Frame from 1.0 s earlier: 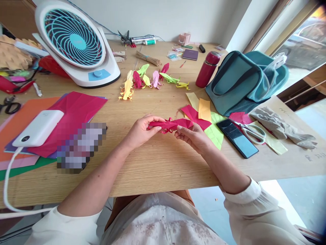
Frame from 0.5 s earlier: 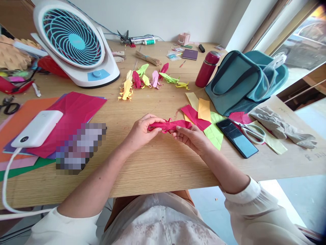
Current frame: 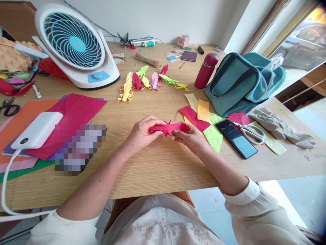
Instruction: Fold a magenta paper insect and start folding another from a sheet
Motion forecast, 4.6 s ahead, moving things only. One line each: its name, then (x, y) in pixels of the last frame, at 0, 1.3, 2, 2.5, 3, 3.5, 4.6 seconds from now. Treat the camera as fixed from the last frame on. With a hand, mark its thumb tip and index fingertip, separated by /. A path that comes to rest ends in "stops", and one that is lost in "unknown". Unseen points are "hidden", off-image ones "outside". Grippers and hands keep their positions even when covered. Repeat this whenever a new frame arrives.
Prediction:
right hand: (172, 130)/(173, 130) (173, 132)/(172, 127) (172, 133)/(171, 127) (171, 132)/(171, 126) (172, 133)/(171, 129) (172, 132)/(172, 126) (181, 121)/(181, 118)

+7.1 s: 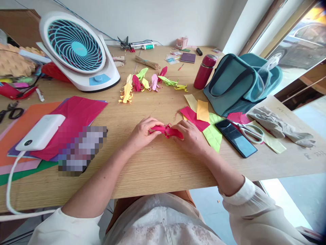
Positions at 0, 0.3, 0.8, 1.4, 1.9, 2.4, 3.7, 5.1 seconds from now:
left hand: (160, 131)/(164, 127) (156, 131)/(161, 127) (166, 131)/(164, 129) (166, 130)/(165, 132) (159, 134)/(162, 129) (161, 132)/(162, 127) (164, 137)/(168, 131) (166, 135)/(169, 128)

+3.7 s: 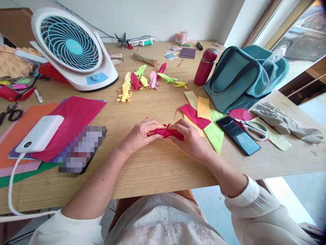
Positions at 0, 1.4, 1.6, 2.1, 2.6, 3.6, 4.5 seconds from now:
folded magenta paper insect piece: (157, 132) (159, 130) (160, 130) (159, 132) (158, 133) (152, 127) (155, 128)
left hand: (163, 136)/(167, 130) (165, 134)/(168, 127) (165, 132)/(169, 127) (165, 137)/(169, 129) (161, 139)/(167, 131) (158, 132)/(161, 126) (160, 132)/(164, 126)

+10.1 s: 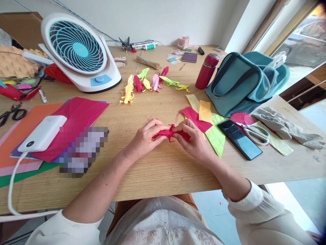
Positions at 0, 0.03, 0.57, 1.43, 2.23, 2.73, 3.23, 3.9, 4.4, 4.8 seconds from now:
right hand: (175, 134)/(172, 133) (175, 134)/(172, 133) (171, 140)/(172, 133) (170, 141)/(173, 135) (174, 137)/(175, 133) (175, 136)/(174, 130) (174, 137)/(172, 131) stops

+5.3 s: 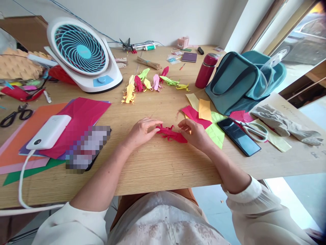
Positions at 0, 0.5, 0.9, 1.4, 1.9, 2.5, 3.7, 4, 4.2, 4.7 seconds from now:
folded magenta paper insect piece: (164, 130) (163, 131) (162, 131) (162, 130) (163, 132) (157, 127) (161, 131) stops
folded magenta paper insect piece: (178, 137) (177, 134) (177, 133) (179, 132) (180, 132) (187, 124) (180, 133) (180, 134) (181, 134) (181, 131)
left hand: (159, 129)/(164, 124) (164, 132)/(169, 128) (165, 133)/(168, 129) (166, 133)/(167, 128) (167, 134)/(169, 129) (161, 128)/(164, 124) (167, 134)/(167, 129) (166, 135)/(168, 129) (166, 135)/(168, 130) (161, 133)/(167, 129)
right hand: (180, 130)/(179, 129) (176, 141)/(172, 131) (175, 138)/(170, 130) (174, 136)/(170, 129) (173, 135)/(171, 129) (182, 125)/(181, 121) (174, 135)/(170, 130) (172, 135)/(170, 131) (172, 135)/(172, 132) (172, 133)/(174, 130)

